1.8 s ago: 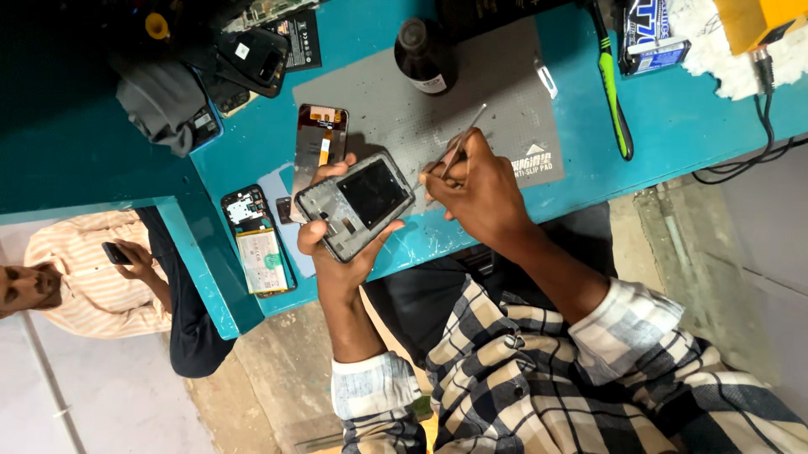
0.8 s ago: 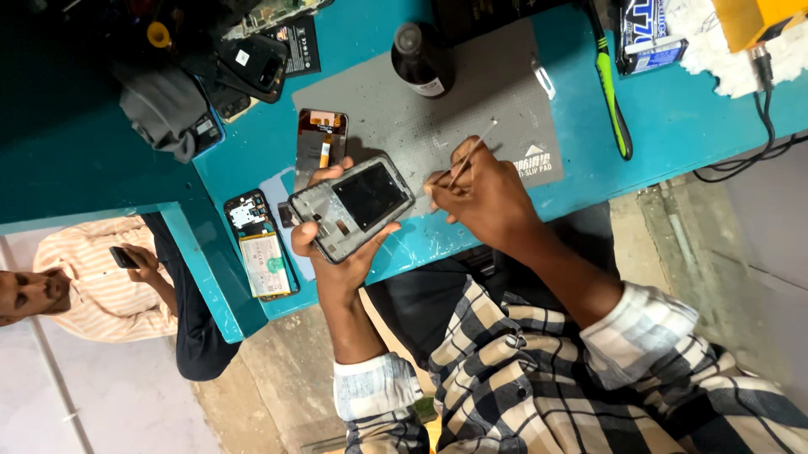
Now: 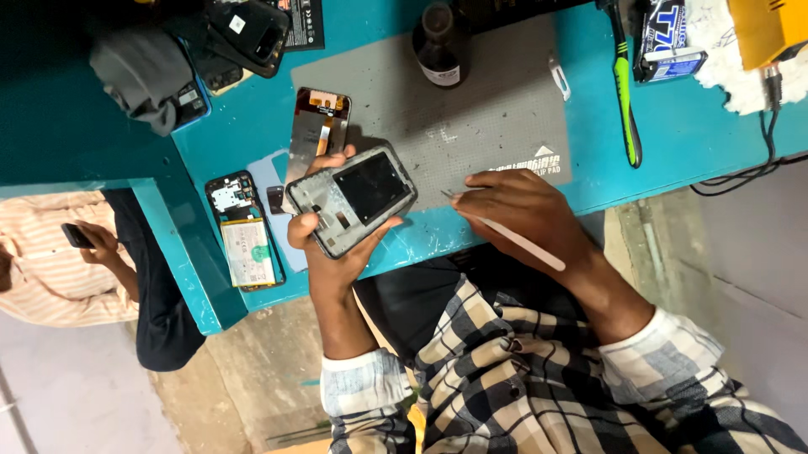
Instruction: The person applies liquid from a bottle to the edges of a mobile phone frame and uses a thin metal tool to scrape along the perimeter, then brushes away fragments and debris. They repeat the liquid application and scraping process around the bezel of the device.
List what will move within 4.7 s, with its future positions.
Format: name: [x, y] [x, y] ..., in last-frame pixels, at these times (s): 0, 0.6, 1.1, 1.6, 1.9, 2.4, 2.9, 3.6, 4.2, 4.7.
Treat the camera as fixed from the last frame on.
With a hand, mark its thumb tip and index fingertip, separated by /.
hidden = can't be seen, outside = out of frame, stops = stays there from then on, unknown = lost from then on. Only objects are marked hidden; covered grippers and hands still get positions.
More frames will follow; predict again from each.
gray phone frame: [351, 198] [350, 197] [350, 185] [341, 196] [356, 182] [363, 184] [359, 172] [348, 180] [354, 178] [368, 173]
metal tweezers: [505, 232] [526, 192] [527, 197] [538, 147] [514, 128] [499, 130] [486, 125] [471, 125] [474, 119] [472, 118]
left hand: [404, 219]/[319, 206] [405, 216]/[312, 200] [392, 217]/[338, 154] [307, 231]/[329, 167] [313, 215]/[350, 148] [338, 201]/[366, 149] [412, 200]/[338, 164] [404, 211]/[347, 147] [409, 210]/[347, 150] [419, 205]/[333, 166]
right hand: [470, 219]/[460, 205] [473, 186]/[472, 158] [471, 190]/[473, 165] [468, 183]/[492, 153] [449, 174]/[465, 147] [440, 175]/[453, 151] [431, 169]/[447, 146] [426, 165]/[446, 140] [431, 166]/[451, 142] [433, 166]/[449, 142]

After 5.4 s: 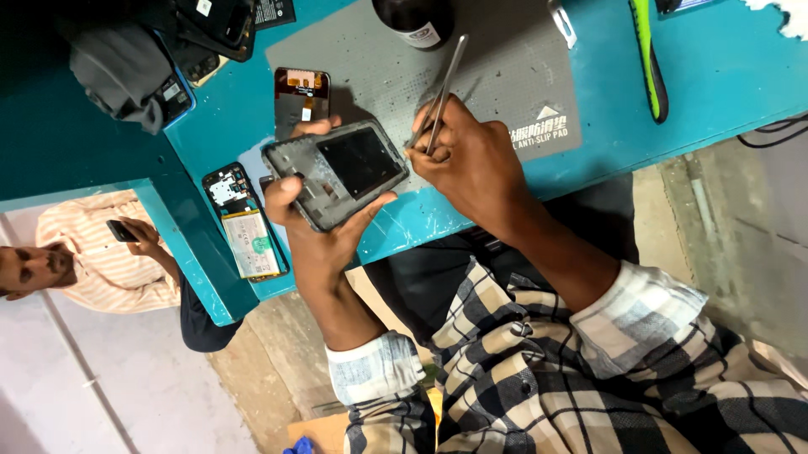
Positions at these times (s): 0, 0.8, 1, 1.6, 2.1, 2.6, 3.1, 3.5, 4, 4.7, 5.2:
metal tweezers: [439, 100] [434, 97] [431, 95] [433, 96] [435, 103] [433, 102] [470, 87] [481, 8] outside [668, 3] [473, 118]
left hand: [400, 197]/[298, 171] [396, 198]/[296, 168] [394, 198]/[291, 170] [397, 201]/[293, 175] [394, 202]/[283, 179] [392, 202]/[281, 179] [389, 203]/[276, 178] [389, 201]/[279, 179] [388, 200]/[281, 178] [386, 196]/[276, 174] [385, 198]/[269, 176]
right hand: [409, 154]/[423, 125] [412, 158]/[423, 127] [408, 156]/[422, 126] [407, 156]/[420, 127] [406, 160]/[418, 128] [407, 157]/[419, 129] [417, 144]/[424, 125] [411, 61]/outside outside outside [428, 149]/[427, 124]

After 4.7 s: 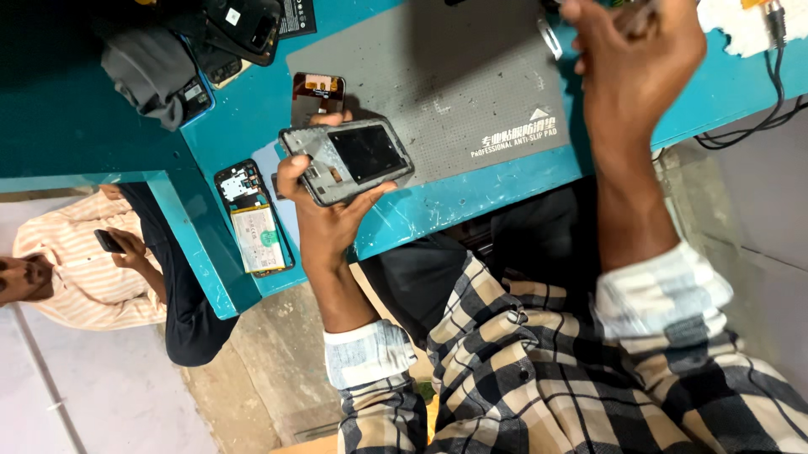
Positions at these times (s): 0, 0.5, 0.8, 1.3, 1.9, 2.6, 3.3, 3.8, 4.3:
gray phone frame: [347, 158] [345, 159] [347, 155] [348, 156] [349, 157] [351, 155] [350, 156] [352, 153] [365, 147]
metal tweezers: [638, 18] [477, 117] [460, 94] [458, 97] [456, 95] [450, 88] stops
left hand: [397, 185]/[306, 150] [396, 186]/[299, 153] [398, 185]/[305, 149] [400, 187]/[307, 149] [400, 185]/[309, 148] [400, 186]/[311, 149] [398, 185]/[308, 149] [401, 182]/[315, 145] [405, 181]/[344, 130]
right hand: outside/[593, 4] [437, 142]/[435, 122] [430, 138]/[432, 121] [426, 140]/[435, 123] [424, 144]/[433, 125] [421, 135]/[426, 121] [419, 140]/[427, 126] [418, 141]/[425, 125] [423, 147]/[430, 132]

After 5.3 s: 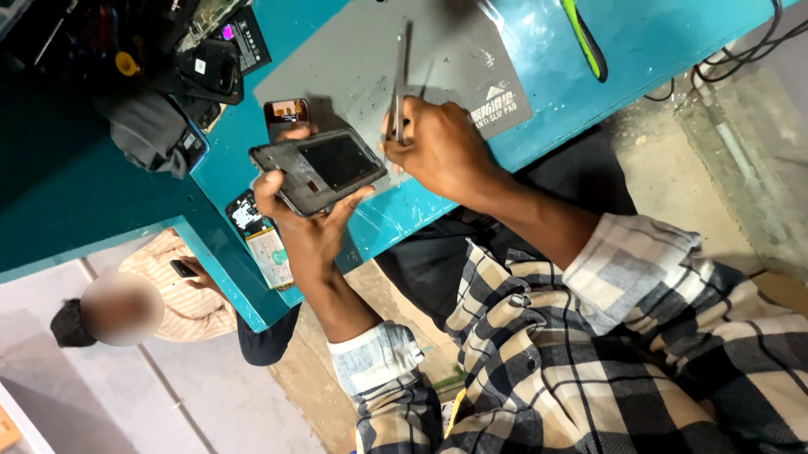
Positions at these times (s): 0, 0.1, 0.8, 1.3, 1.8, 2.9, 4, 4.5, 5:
gray phone frame: [318, 169] [318, 171] [316, 173] [302, 182] [260, 307] [261, 299] [265, 295] [266, 300] [251, 313]
metal tweezers: [399, 83] [396, 79] [397, 81] [377, 59] stops
dark brown bottle with white label: hidden hidden hidden outside outside [366, 128] [322, 156] [382, 34] [350, 67]
green and black toothbrush: [576, 20] [576, 20] [576, 20] [576, 20] [576, 20] [576, 20] [576, 20] [576, 20] outside
left hand: [376, 192]/[277, 165] [377, 193]/[279, 167] [377, 194]/[276, 173] [361, 201]/[235, 187] [160, 339]/[204, 296] [178, 328]/[218, 292] [186, 321]/[217, 285] [207, 337]/[233, 282] [170, 342]/[204, 293]
right hand: [386, 141]/[389, 125] [380, 136]/[386, 118] [381, 139]/[386, 124] [409, 100]/[442, 52] outside [423, 117]/[345, 137] [431, 107]/[354, 116] [425, 57]/outside outside

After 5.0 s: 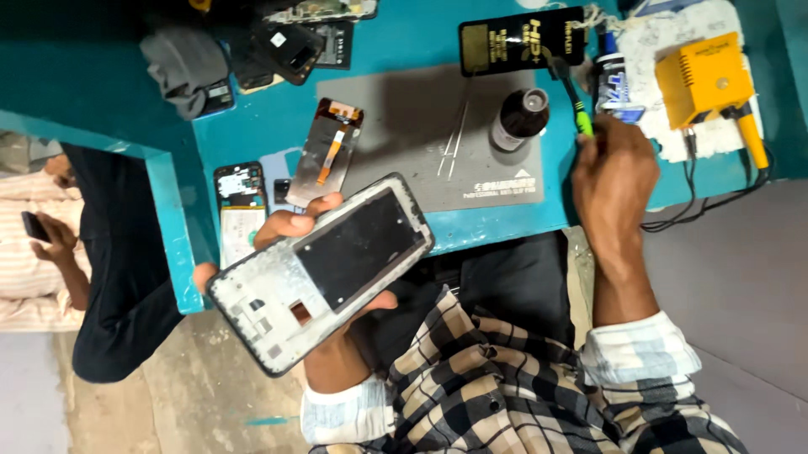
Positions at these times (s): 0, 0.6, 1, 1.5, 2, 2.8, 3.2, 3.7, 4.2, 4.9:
gray phone frame: [321, 272] [328, 278] [314, 273] [300, 276] [320, 279] [320, 286] [330, 280] stops
dark brown bottle with white label: [519, 120] [519, 120] [519, 120] [519, 120] [519, 120] [519, 120] [510, 147] [510, 169] stops
green and black toothbrush: [581, 117] [526, 231] [491, 240] [492, 262] [487, 226] [581, 161] stops
left hand: [197, 278]/[296, 234] [218, 291]/[311, 245] [196, 270]/[291, 240] [320, 324]/[291, 235] [395, 300]/[238, 266] [367, 336]/[277, 241] [204, 279]/[302, 245] [214, 282]/[304, 244] [212, 287]/[307, 249] [203, 281]/[300, 239]
right hand: [591, 138]/[600, 118] [499, 242]/[486, 208] [453, 249]/[435, 226] [458, 274]/[425, 269] [462, 232]/[430, 218] [481, 178]/[581, 84] [485, 165]/[519, 110] [495, 184]/[472, 178] [487, 185]/[465, 180] [492, 184]/[472, 178]

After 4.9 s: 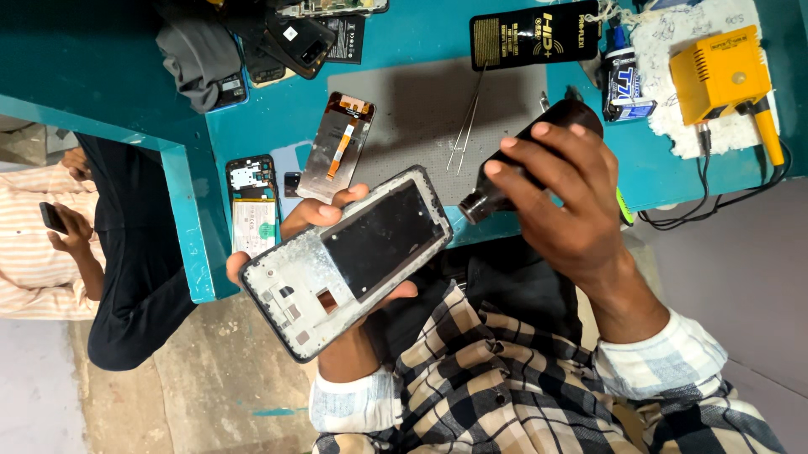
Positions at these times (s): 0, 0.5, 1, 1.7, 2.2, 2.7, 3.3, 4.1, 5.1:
gray phone frame: [347, 262] [348, 230] [351, 208] [362, 187] [373, 181] [381, 179] [384, 180] stops
dark brown bottle with white label: [532, 160] [654, 75] [653, 119] [661, 111] stops
left hand: [224, 264]/[320, 224] [391, 265]/[286, 198] [410, 230]/[264, 184] [408, 218]/[293, 163] [411, 217]/[313, 144] [417, 217]/[327, 141] [420, 219]/[329, 144] [424, 220]/[337, 141] [423, 222]/[340, 145]
right hand: [510, 175]/[491, 168] [606, 93]/[674, 52] [608, 131]/[672, 95] [494, 149]/[506, 150] [473, 144]/[472, 150] [444, 174]/[461, 154] [433, 171]/[449, 157] [432, 171]/[447, 156] [435, 174]/[450, 164]

